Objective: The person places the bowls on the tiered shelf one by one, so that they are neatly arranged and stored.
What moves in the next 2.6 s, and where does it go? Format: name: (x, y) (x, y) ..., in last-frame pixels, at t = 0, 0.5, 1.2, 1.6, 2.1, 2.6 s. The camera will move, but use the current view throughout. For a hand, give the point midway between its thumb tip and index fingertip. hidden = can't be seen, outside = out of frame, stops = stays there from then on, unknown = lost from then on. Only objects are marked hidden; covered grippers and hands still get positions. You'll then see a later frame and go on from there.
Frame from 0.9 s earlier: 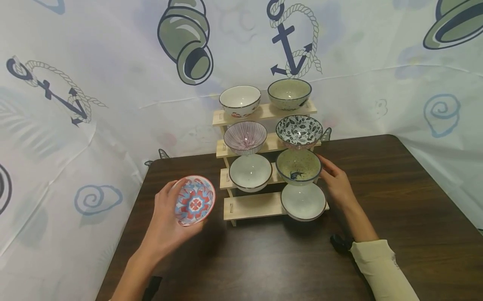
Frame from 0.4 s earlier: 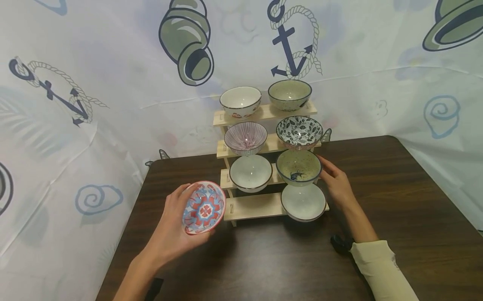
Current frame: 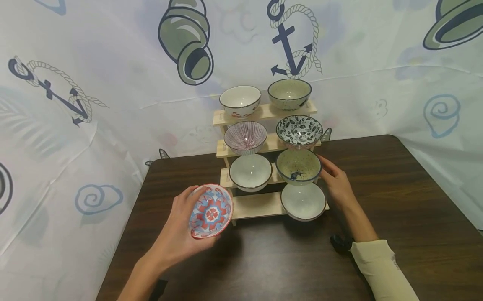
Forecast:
red and blue patterned bowl: (211, 212) (223, 218) (237, 221) (247, 221) (254, 218) (255, 211)
left hand: (207, 212) (218, 219) (233, 224) (242, 223) (247, 224) (248, 217)

